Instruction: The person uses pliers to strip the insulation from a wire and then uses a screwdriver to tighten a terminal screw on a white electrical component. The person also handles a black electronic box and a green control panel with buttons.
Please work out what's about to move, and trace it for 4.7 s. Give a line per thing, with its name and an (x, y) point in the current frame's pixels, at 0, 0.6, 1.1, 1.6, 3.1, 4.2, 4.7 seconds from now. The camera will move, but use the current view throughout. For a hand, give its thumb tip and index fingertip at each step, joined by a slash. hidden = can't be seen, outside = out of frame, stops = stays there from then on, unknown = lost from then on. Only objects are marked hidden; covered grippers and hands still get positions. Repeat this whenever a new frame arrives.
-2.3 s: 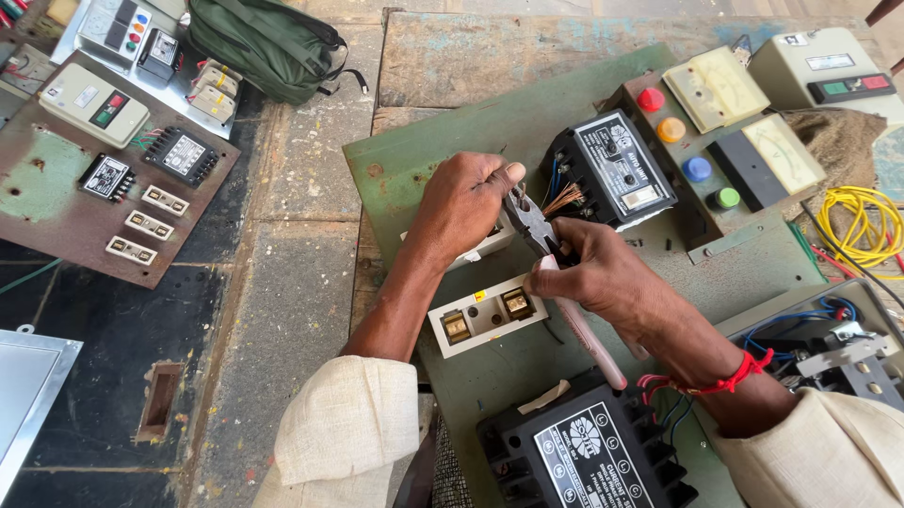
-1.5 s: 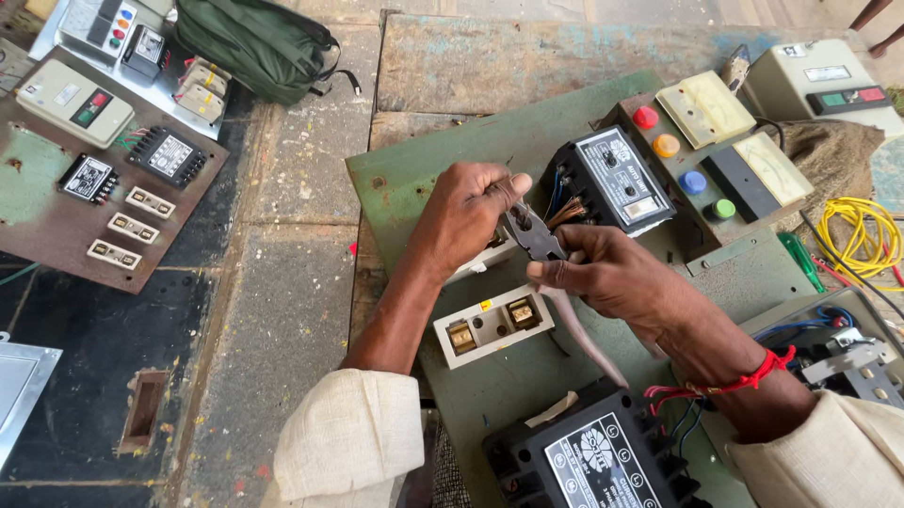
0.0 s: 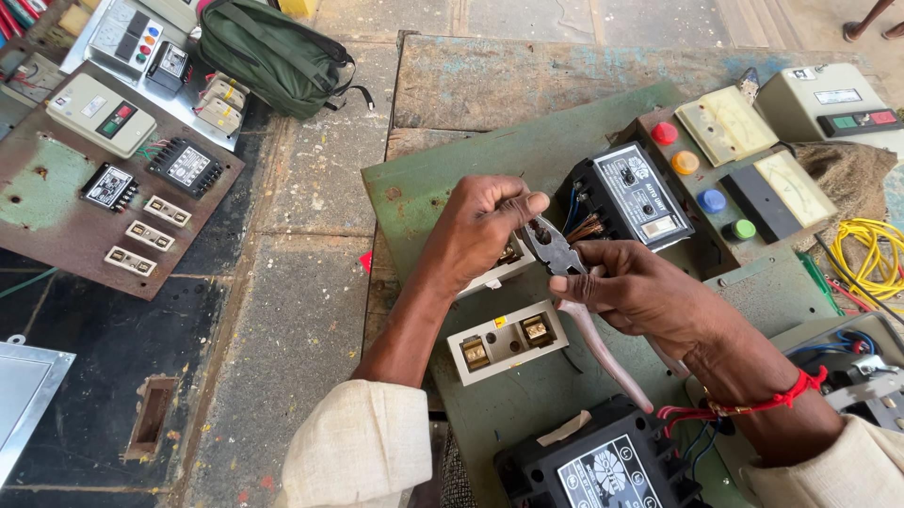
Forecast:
pliers with pink handles: (579, 286) (584, 287) (581, 280) (591, 276) (616, 275) (633, 315) (657, 350)
wire bundle with stripped copper ends: (525, 214) (537, 214) (534, 210) (529, 204) (558, 232) hidden (571, 236)
left hand: (547, 200)/(521, 228) (549, 197)/(520, 226) (543, 193)/(525, 228) (531, 183)/(531, 216) (549, 224)/(551, 209) (541, 250)/(526, 243) (560, 245)/(541, 233)
right hand: (556, 282)/(557, 293) (561, 275)/(560, 287) (561, 273)/(553, 279) (554, 295)/(572, 252) (597, 295)/(587, 262) (550, 248)/(559, 256) (587, 189)/(607, 201)

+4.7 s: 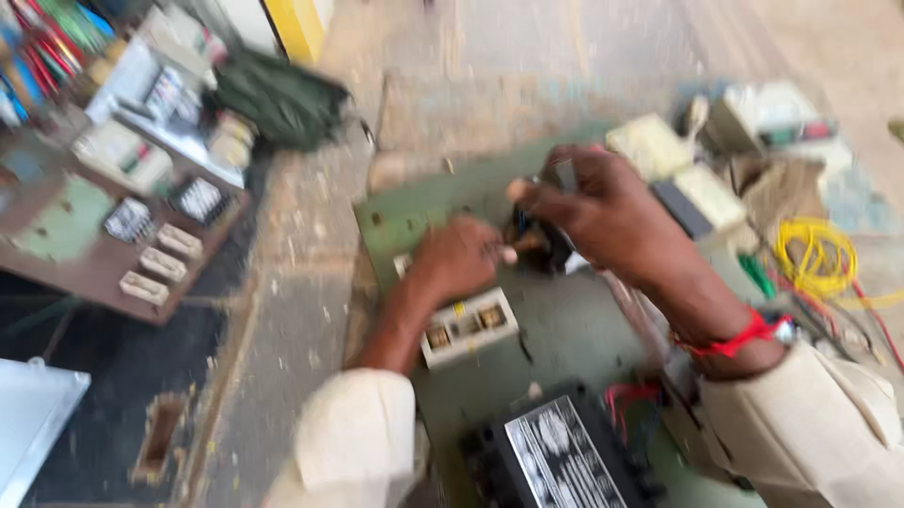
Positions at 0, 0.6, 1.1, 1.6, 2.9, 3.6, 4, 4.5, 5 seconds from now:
wire bundle with stripped copper ends: (523, 246) (515, 250) (506, 241) (504, 244) (516, 229) (512, 229) (516, 224) (502, 243) (503, 241)
left hand: (512, 253)/(498, 245) (495, 258)/(501, 250) (496, 251)/(500, 251) (480, 257)/(505, 245) (491, 252)/(505, 246) (491, 250)/(502, 244) (493, 246)/(501, 251) (491, 250)/(506, 248) (484, 252)/(504, 241)
right hand: (513, 200)/(536, 211) (531, 271)/(539, 255) (512, 259)/(517, 248) (515, 254)/(514, 248) (526, 251)/(549, 235) (499, 259)/(500, 263) (555, 229)/(567, 246) (510, 250)/(505, 234) (510, 241)/(520, 241)

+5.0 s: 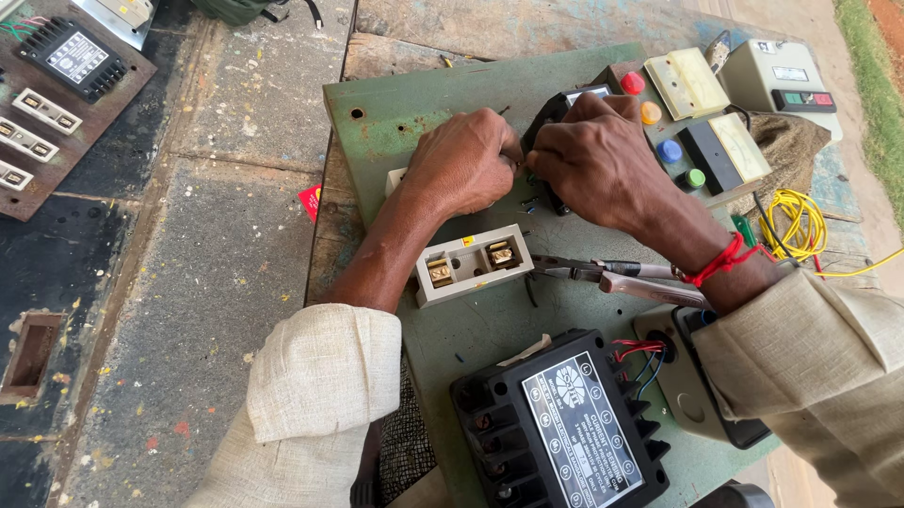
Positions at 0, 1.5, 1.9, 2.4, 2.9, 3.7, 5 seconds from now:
wire bundle with stripped copper ends: (523, 164) (541, 164) (529, 164) (544, 163) (531, 160) (541, 171) (547, 172)
right hand: (534, 164)/(542, 167) (563, 147)/(550, 113) (536, 169)/(544, 155) (577, 129)/(580, 110) (538, 158)/(552, 172) (557, 178)/(562, 169) (567, 191)/(580, 157)

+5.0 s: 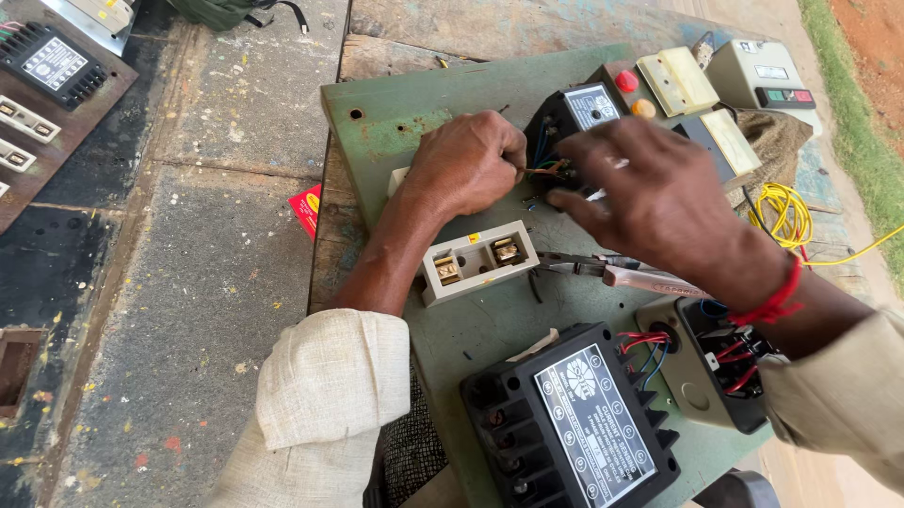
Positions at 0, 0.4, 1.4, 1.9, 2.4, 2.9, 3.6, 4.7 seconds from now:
pliers with pink handles: (610, 270) (610, 270) (610, 270) (600, 271) (696, 219) (662, 207) (636, 231) (635, 204)
left hand: (496, 175)/(519, 175) (494, 174)/(521, 175) (499, 177)/(518, 177) (497, 178)/(512, 183) (508, 173)/(510, 184) (511, 179)/(514, 192) (501, 176)/(513, 184) (514, 177)/(525, 180)
right hand: (560, 189)/(572, 155) (550, 173)/(552, 188) (571, 173)/(578, 198) (597, 286)/(597, 256) (697, 251)/(667, 239) (692, 244)/(666, 181) (666, 285)/(642, 268) (676, 249)/(664, 204)

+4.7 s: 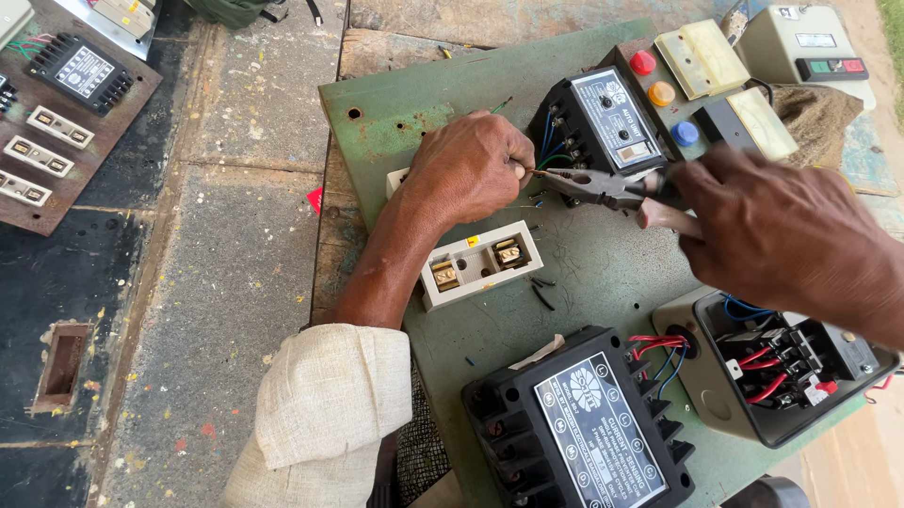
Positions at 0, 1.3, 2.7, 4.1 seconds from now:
pliers with pink handles: (647, 199) (629, 231) (648, 199) (630, 201)
right hand: (692, 247)/(680, 198) (674, 289)/(659, 258) (698, 235)/(702, 165) (678, 233)/(697, 189)

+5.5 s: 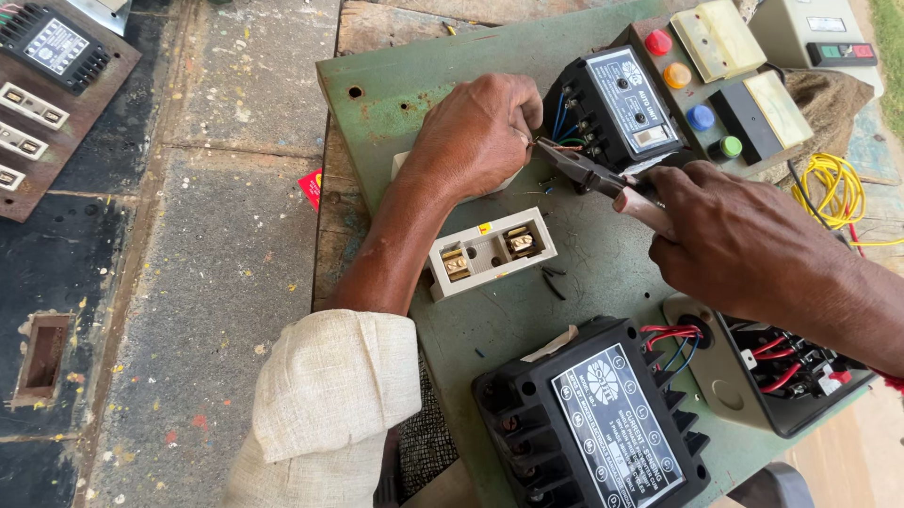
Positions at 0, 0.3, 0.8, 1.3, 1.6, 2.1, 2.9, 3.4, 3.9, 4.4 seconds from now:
pliers with pink handles: (626, 196) (623, 194) (717, 170) (640, 172) (637, 176) (636, 220) (670, 187) (642, 199) (639, 219) (688, 186)
wire bundle with stripped copper ends: (549, 145) (548, 145) (554, 155) (548, 158) (548, 159) (533, 160) (557, 151) (547, 152) (538, 157) (555, 155)
left hand: (518, 136)/(533, 125) (515, 137)/(531, 125) (512, 139)/(535, 124) (516, 139)/(537, 125) (515, 139)/(537, 125) (513, 141)/(537, 137) (529, 147)/(542, 157) (533, 152)/(543, 153) (523, 151)/(539, 155) (530, 147)/(541, 148)
right hand: (666, 244)/(669, 199) (658, 247)/(659, 227) (748, 240)/(717, 175) (692, 200)/(694, 120) (688, 199)/(690, 135) (688, 263)/(621, 247) (716, 240)/(721, 151) (683, 237)/(704, 222) (682, 260)/(671, 241) (731, 245)/(726, 152)

